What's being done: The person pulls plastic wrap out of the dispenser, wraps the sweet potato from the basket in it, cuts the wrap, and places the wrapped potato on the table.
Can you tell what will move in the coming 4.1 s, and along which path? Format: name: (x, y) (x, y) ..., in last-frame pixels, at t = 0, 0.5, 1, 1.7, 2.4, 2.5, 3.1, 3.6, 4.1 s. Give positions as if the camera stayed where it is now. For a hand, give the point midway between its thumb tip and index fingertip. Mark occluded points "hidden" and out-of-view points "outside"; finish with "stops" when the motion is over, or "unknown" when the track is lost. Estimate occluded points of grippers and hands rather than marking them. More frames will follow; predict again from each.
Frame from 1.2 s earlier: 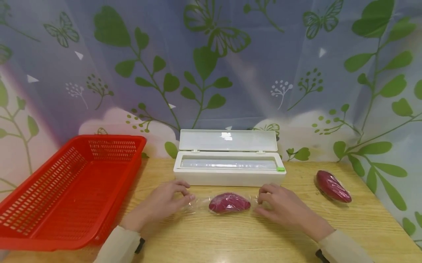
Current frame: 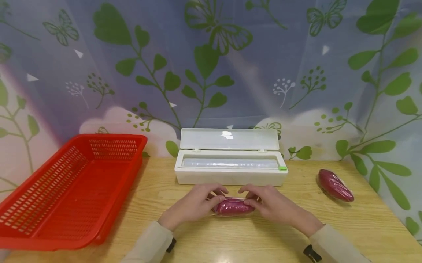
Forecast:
left hand: (226, 194) (223, 198) (220, 197) (215, 201) (223, 204) (222, 202) (226, 201) (226, 198) (226, 197)
right hand: (242, 197) (243, 203) (248, 204) (242, 206) (244, 197) (243, 198) (242, 204) (244, 208) (241, 206)

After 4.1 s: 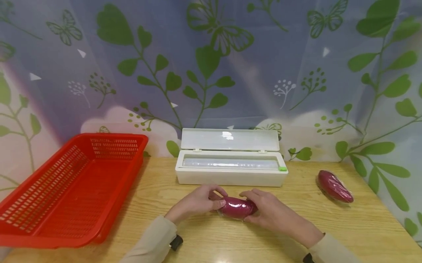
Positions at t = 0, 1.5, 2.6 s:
purple sweet potato in plastic wrap: (237, 207) (243, 205) (316, 180)
left hand: (226, 197) (220, 190) (196, 214)
right hand: (241, 205) (244, 203) (311, 181)

